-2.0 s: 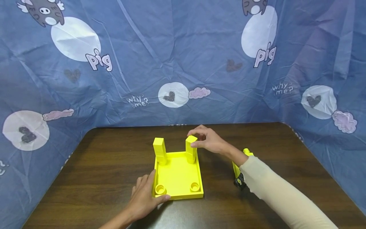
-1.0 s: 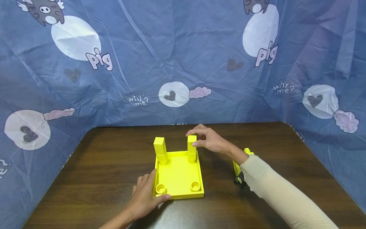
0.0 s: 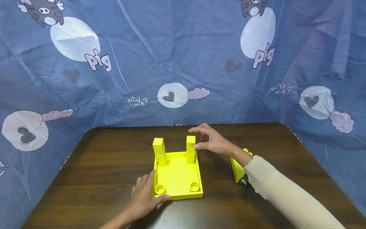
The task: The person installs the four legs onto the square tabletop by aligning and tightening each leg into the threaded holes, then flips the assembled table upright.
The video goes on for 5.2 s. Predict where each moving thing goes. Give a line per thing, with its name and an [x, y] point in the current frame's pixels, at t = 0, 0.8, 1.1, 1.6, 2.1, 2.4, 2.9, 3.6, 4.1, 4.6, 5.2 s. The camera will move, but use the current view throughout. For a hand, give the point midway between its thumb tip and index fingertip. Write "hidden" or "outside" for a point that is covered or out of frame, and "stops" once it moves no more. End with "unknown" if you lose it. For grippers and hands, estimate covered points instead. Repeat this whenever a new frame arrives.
yellow table leg: [237, 169] [237, 169] [237, 169] [237, 169] [237, 169] [237, 169] [239, 168] [239, 168] [235, 169] [230, 169] [228, 165]
right hand: [189, 138] [203, 149] [208, 153] [217, 164] [231, 171] [236, 172] [238, 174] [236, 177] [230, 173] [221, 168] [218, 165]

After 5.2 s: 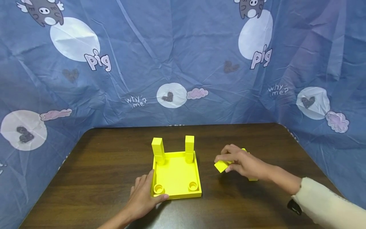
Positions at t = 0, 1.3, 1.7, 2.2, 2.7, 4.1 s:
yellow table leg: [225, 163] [208, 163] [199, 169] [196, 176] stops
right hand: [217, 164] [205, 156] [199, 159] [195, 164] [193, 166] [189, 167]

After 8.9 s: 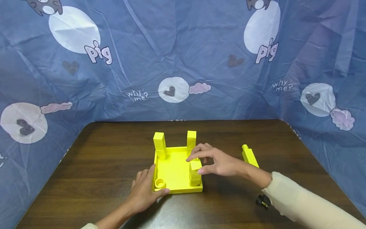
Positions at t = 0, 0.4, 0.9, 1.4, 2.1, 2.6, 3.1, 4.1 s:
right hand: [190, 164] [190, 166] [189, 162] [191, 162] [192, 162] [190, 163] [190, 163] [221, 160]

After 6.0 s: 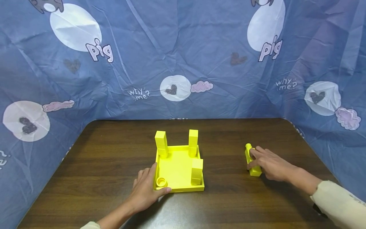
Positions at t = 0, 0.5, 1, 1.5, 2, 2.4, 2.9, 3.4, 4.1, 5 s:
yellow table leg: [253, 160] [253, 160] [250, 161] [242, 153] [233, 154] [222, 148] [206, 141] [189, 143] [161, 162] [158, 171]
right hand: [249, 164] [248, 164] [243, 161] [237, 149] [228, 146] [219, 140] [205, 134] [187, 136] [161, 154] [155, 162]

